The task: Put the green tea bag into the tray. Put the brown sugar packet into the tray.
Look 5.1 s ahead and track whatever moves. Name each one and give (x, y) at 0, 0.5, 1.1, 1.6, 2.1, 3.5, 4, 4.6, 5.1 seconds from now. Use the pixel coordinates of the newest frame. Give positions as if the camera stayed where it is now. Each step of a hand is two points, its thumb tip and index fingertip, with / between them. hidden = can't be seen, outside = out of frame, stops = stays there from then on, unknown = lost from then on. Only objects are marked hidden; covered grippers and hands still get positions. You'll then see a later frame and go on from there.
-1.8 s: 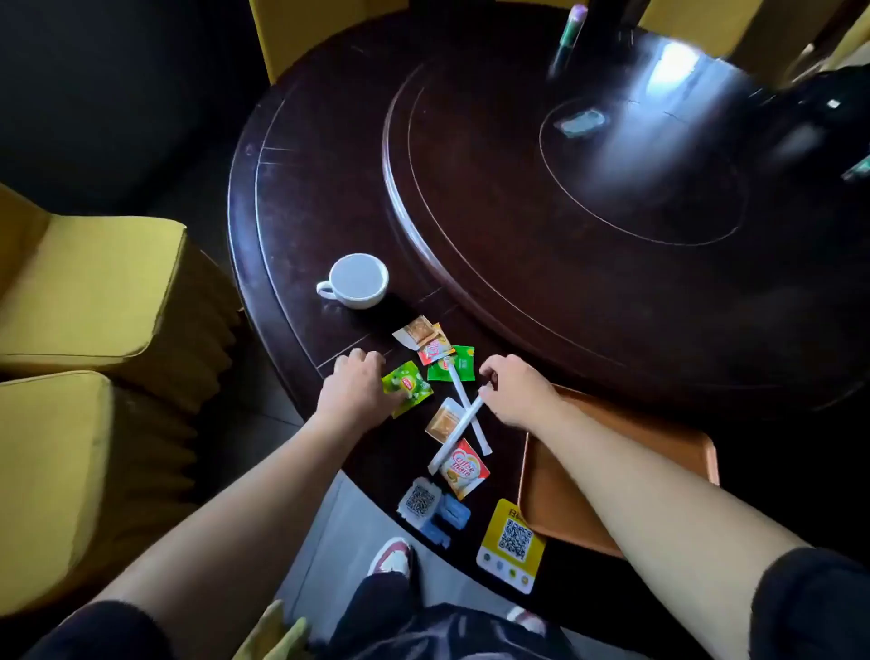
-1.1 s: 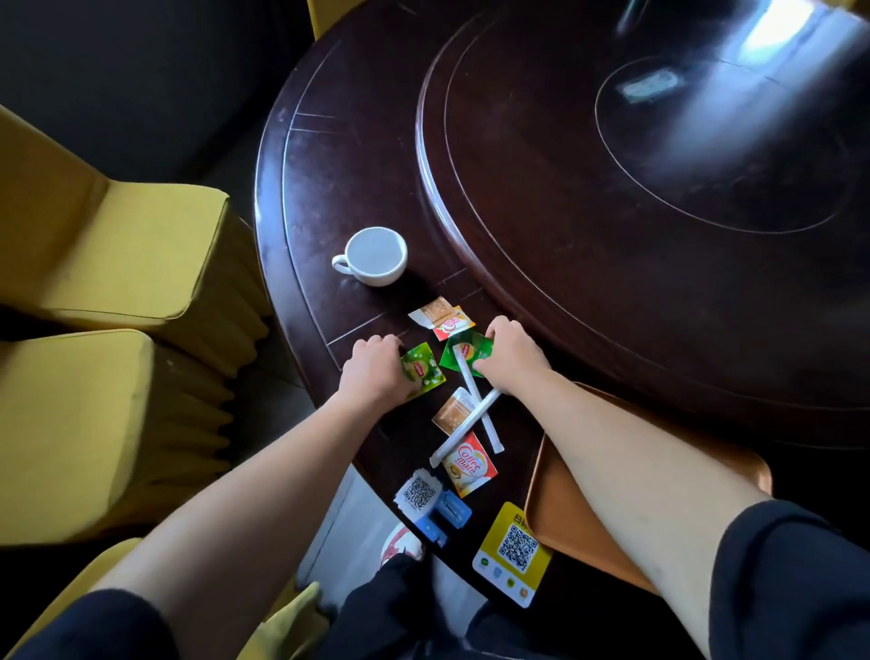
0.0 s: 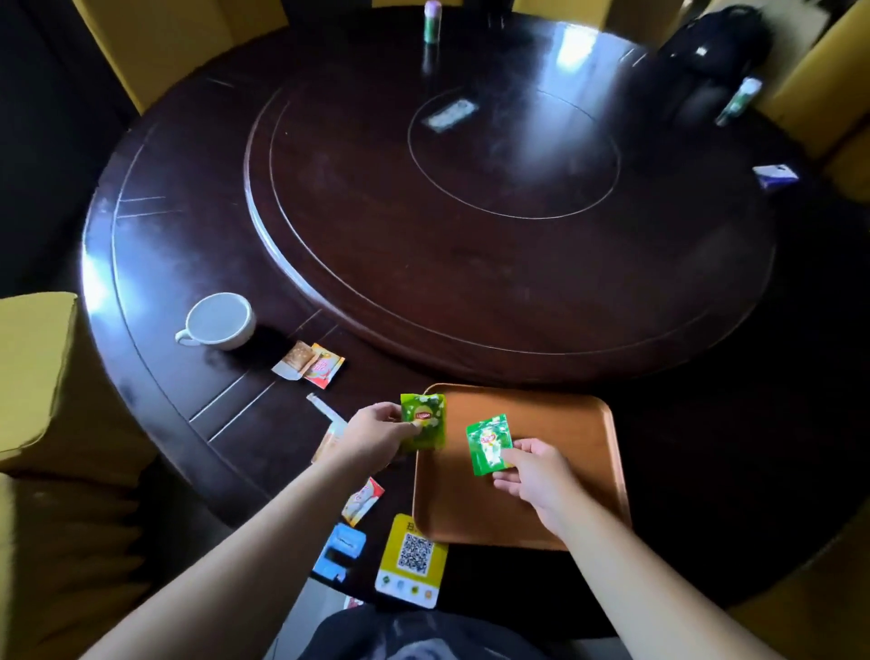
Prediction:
light green tea bag: (423, 420) (449, 425) (455, 413) stops
dark green tea bag: (489, 444) (496, 448) (493, 417) stops
brown sugar packet: (325, 444) (325, 444) (325, 444) (325, 444) hidden (333, 436) (329, 427) (459, 462) (460, 468)
brown sugar packet: (294, 361) (294, 361) (294, 361) (294, 361) (294, 361) (276, 365) (381, 393) (501, 471) (504, 490)
left hand: (420, 429)/(415, 427) (437, 439)/(429, 415) (450, 433)/(465, 412) (458, 443)/(458, 422) (342, 437)/(327, 429) (337, 452)/(319, 435) (321, 454)/(314, 451) (447, 475)/(438, 477) (441, 503)/(468, 489)
right hand: (503, 457)/(503, 452) (514, 464)/(512, 440) (494, 434)/(492, 410) (492, 432)/(489, 410) (423, 421)/(422, 413) (283, 364)/(286, 360) (391, 402)/(389, 402) (506, 489)/(506, 482) (542, 509)/(503, 488)

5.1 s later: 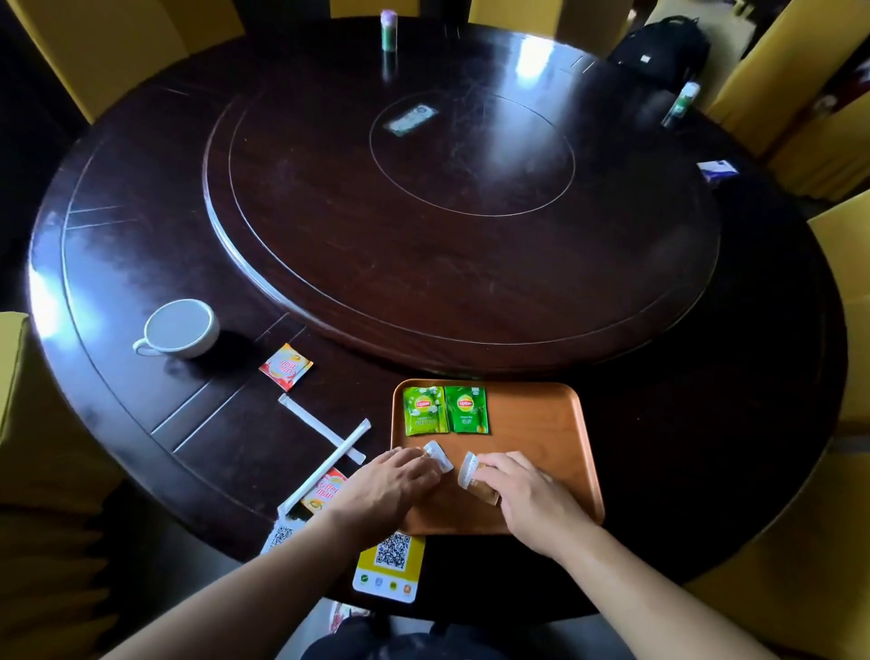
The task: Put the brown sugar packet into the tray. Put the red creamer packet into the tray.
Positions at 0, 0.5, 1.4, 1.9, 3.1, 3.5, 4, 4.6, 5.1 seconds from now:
brown sugar packet: (477, 478) (474, 471) (464, 450) stops
red creamer packet: (285, 366) (285, 366) (285, 366) (285, 366) (282, 367) (285, 421) (406, 461) (431, 506) (427, 502)
red creamer packet: (326, 491) (326, 491) (326, 491) (326, 491) (339, 491) (355, 483) (474, 473) (475, 517) (473, 503)
left hand: (415, 496)/(442, 479) (438, 485)/(434, 471) (428, 477)/(443, 455) (351, 454)/(344, 444) (279, 371)/(274, 364) (282, 435)/(285, 420) (412, 465)/(405, 460) (435, 499)/(425, 469) (444, 554)/(443, 512)
right hand: (514, 493)/(475, 476) (482, 490)/(470, 462) (477, 466)/(457, 447) (403, 477)/(401, 465) (337, 491)/(348, 494) (356, 483)/(364, 490) (481, 474)/(479, 469) (479, 512)/(487, 492) (474, 522)/(468, 500)

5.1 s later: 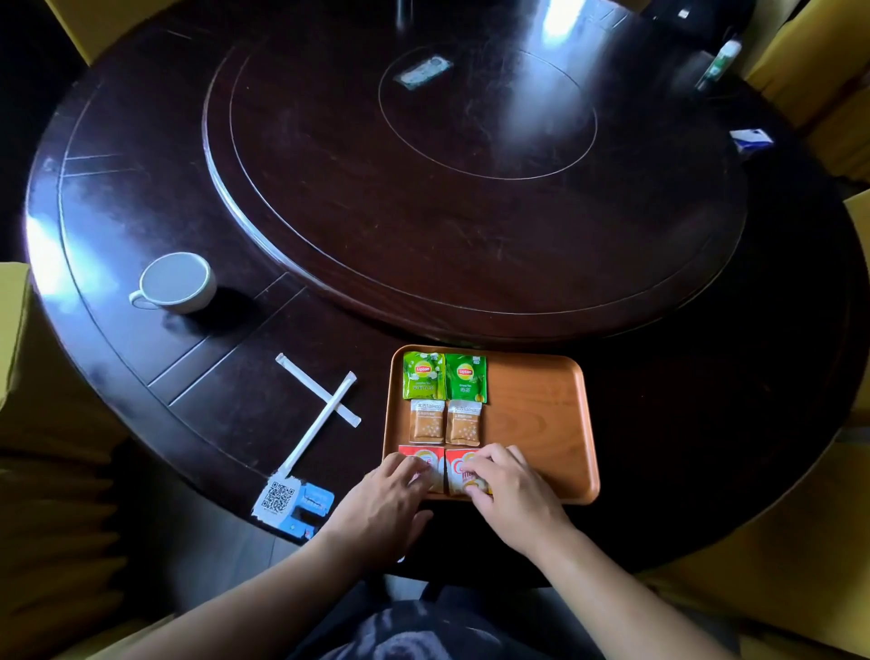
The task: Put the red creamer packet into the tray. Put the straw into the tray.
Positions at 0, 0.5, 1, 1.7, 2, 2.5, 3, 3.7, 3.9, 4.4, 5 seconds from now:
white wrapped straw: (317, 423) (317, 423) (317, 423) (296, 414) (296, 416) (284, 406) (434, 391) (537, 425) (537, 425) (526, 428) (513, 429)
white wrapped straw: (318, 389) (318, 389) (318, 389) (310, 387) (311, 385) (325, 392) (480, 400) (558, 435) (555, 435) (550, 434) (543, 434)
left hand: (435, 518)/(437, 478) (436, 528)/(437, 475) (361, 446)/(352, 417) (290, 436)/(288, 441) (293, 435)/(287, 442) (286, 439)/(283, 443) (427, 417)/(429, 423) (528, 434)/(520, 433) (535, 437)/(527, 408) (543, 459)/(538, 398) (540, 434)/(530, 393)
right hand: (467, 488)/(462, 467) (466, 487)/(463, 467) (418, 438)/(420, 429) (333, 403)/(346, 392) (338, 407)/(346, 405) (346, 423)/(348, 419) (492, 422)/(489, 429) (570, 451)/(572, 451) (573, 439)/(574, 420) (564, 444)/(561, 398) (571, 437)/(564, 401)

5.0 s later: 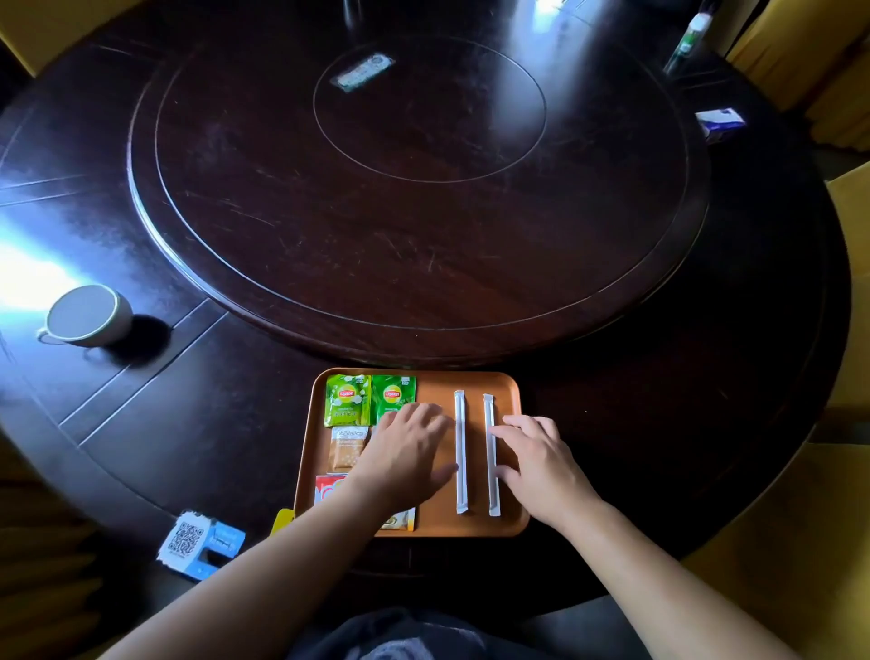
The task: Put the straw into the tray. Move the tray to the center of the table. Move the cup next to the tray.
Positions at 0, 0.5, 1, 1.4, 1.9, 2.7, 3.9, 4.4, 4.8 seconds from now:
brown rectangular tray: (412, 450) (412, 450) (408, 456) (368, 446) (382, 323) (417, 258) stops
left hand: (458, 463)/(453, 417) (321, 420)/(304, 402) (298, 452)/(305, 436) (246, 447)/(253, 430) (268, 311)/(276, 303) (323, 246)/(335, 242) (72, 380)/(67, 379) (36, 337)/(34, 325) (53, 338)/(43, 342)
right hand: (497, 463)/(492, 423) (518, 444)/(529, 424) (519, 462)/(519, 451) (486, 443)/(486, 433) (492, 328)/(495, 317) (502, 274)/(506, 262) (268, 341)/(278, 324) (251, 349)/(254, 311) (252, 347)/(253, 306)

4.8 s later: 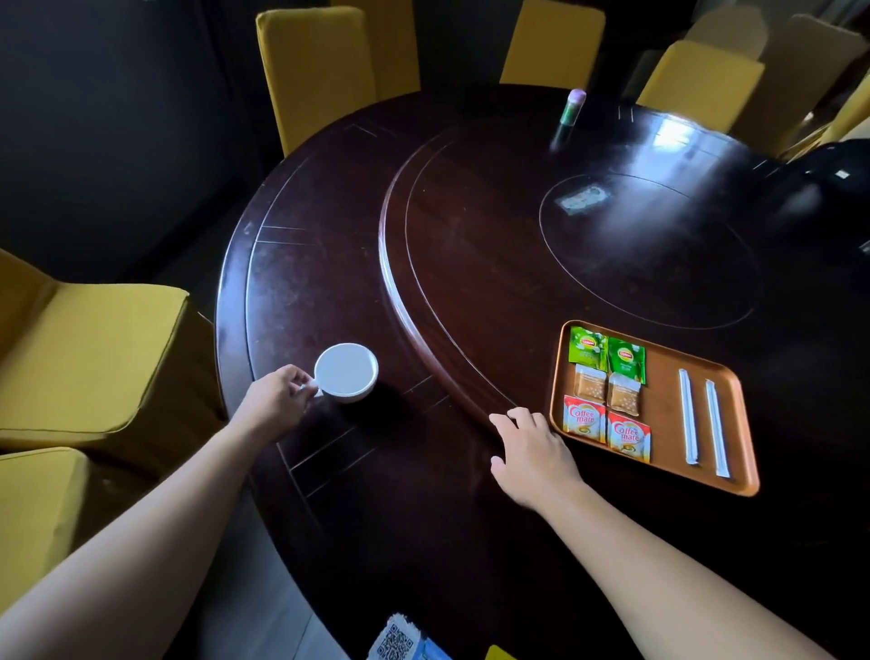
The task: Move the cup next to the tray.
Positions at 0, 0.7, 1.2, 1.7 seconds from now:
white cup: (345, 373) (473, 340) (523, 352) (525, 353)
left hand: (316, 387)/(309, 391) (446, 354)/(434, 362) (501, 362)/(491, 367) (498, 354)/(494, 355)
right hand: (493, 453)/(495, 408) (545, 486)/(546, 444) (554, 504)/(554, 443) (551, 504)/(554, 442)

